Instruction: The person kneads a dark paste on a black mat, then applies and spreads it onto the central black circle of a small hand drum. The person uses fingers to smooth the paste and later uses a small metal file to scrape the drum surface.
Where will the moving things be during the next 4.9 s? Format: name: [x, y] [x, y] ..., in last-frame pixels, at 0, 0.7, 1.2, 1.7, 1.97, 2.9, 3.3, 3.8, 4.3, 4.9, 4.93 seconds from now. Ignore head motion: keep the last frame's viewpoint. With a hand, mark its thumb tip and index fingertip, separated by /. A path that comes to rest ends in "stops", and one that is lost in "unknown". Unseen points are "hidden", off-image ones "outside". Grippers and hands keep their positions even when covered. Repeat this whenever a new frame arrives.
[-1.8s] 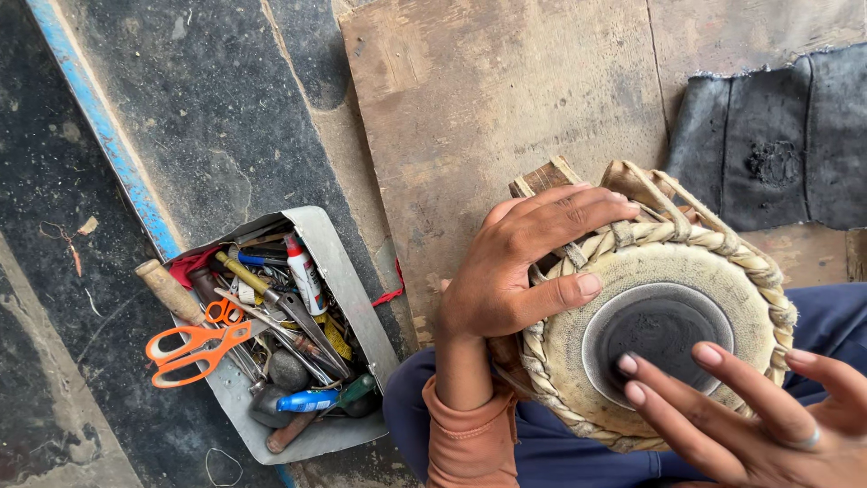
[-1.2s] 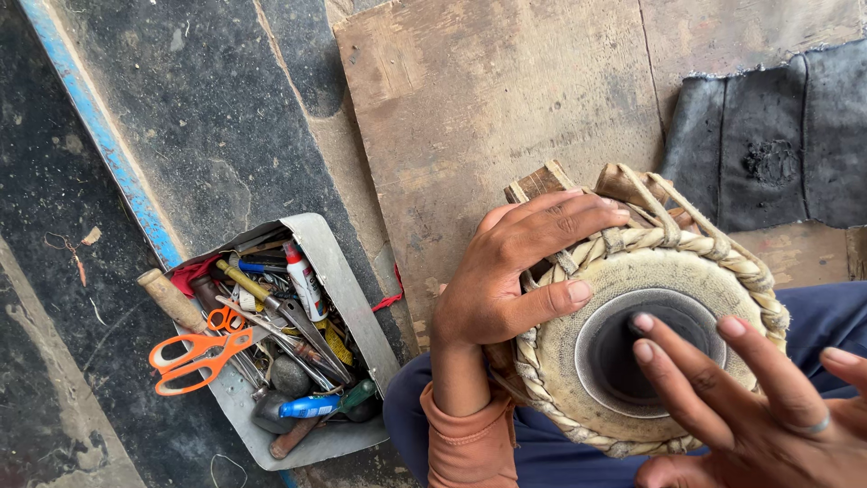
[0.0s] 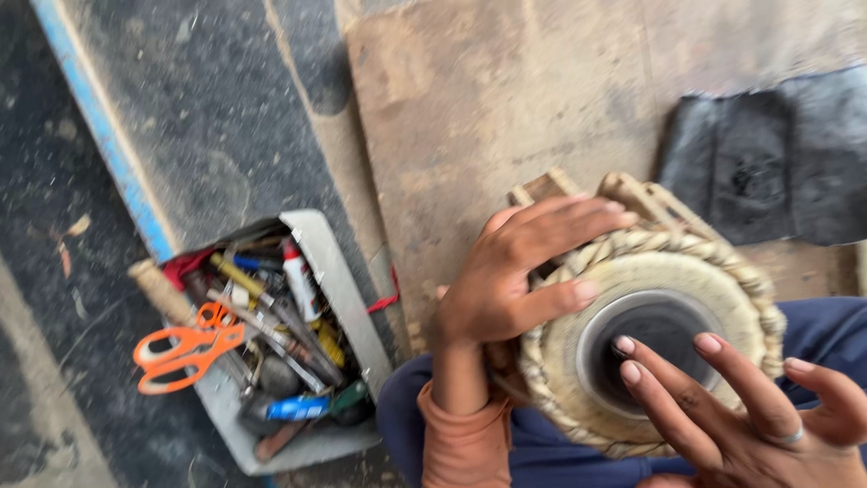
small hand drum (tabla): [646, 332] [542, 309] [521, 326] [557, 320] [589, 294] stops
thin flexible metal scraper blade: hidden hidden hidden outside [796, 250] outside outside outside outside outside outside
left hand: [590, 296]/[616, 226] [491, 308]/[512, 302] [453, 305]/[455, 296] [539, 301]/[566, 242] outside/[654, 487] outside outside outside outside outside outside

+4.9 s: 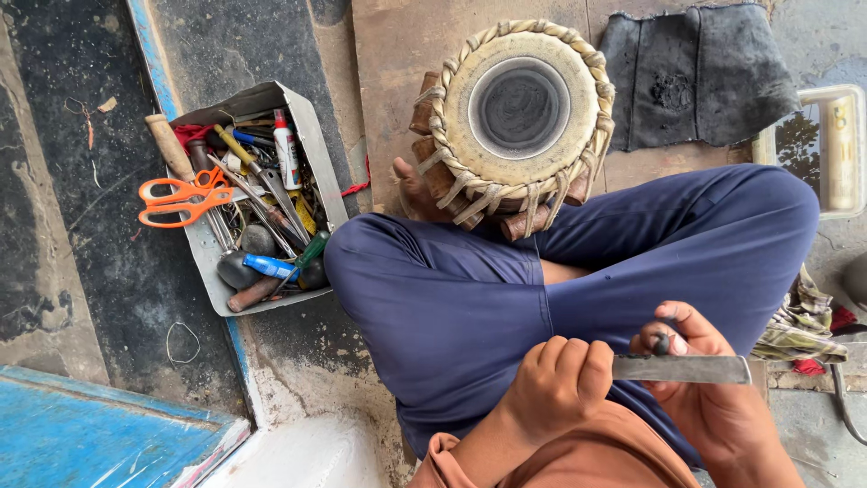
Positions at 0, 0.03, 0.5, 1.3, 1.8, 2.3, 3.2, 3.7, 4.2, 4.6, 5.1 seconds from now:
thin flexible metal scraper blade: [664, 369] [665, 368] [667, 356] [669, 276] [651, 242] [618, 219] [591, 215] [604, 221] [572, 200] [579, 174] [551, 73]
small lump of dark paste: [660, 344] [659, 345] [667, 332] hidden hidden [676, 94] hidden hidden hidden hidden hidden
left hand: [594, 348]/[596, 345] [594, 348]/[595, 345] [600, 349]/[598, 346] [624, 322]/[616, 266] [628, 285]/[607, 226] [605, 267]/[591, 209] [565, 256]/[586, 210] [590, 236]/[593, 194] [547, 183]/[545, 155] [499, 171]/[501, 138] [465, 92]/[456, 63]
right hand: [681, 338]/[664, 313] [680, 338]/[665, 315] [683, 327]/[668, 315] [644, 308]/[623, 296] [670, 216]/[665, 223] [676, 93]/[685, 87] [725, 148]/[719, 144] [661, 233]/[642, 197] [646, 218]/[635, 195] [682, 197]/[675, 185] [667, 136]/[662, 101]

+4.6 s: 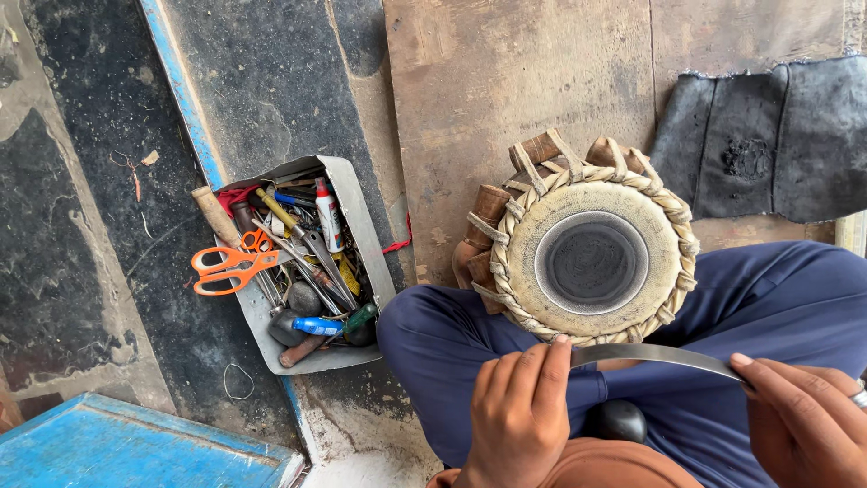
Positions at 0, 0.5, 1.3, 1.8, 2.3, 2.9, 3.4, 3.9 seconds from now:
thin flexible metal scraper blade: [642, 352] [617, 240] [613, 219] [631, 294] [644, 312] [653, 300] [639, 320] [631, 291]
left hand: [558, 361]/[561, 332] [523, 277]/[516, 255] [531, 259]/[530, 236] [542, 320]/[539, 295] [560, 309]/[559, 285] [564, 303]/[560, 281] [559, 316]/[557, 296] [547, 319]/[542, 302]
right hand: [756, 372]/[750, 362] [744, 302]/[742, 269] [729, 289]/[718, 255] [753, 357]/[747, 319] [750, 386]/[746, 358] [737, 350]/[736, 312] [731, 360]/[729, 325] unknown

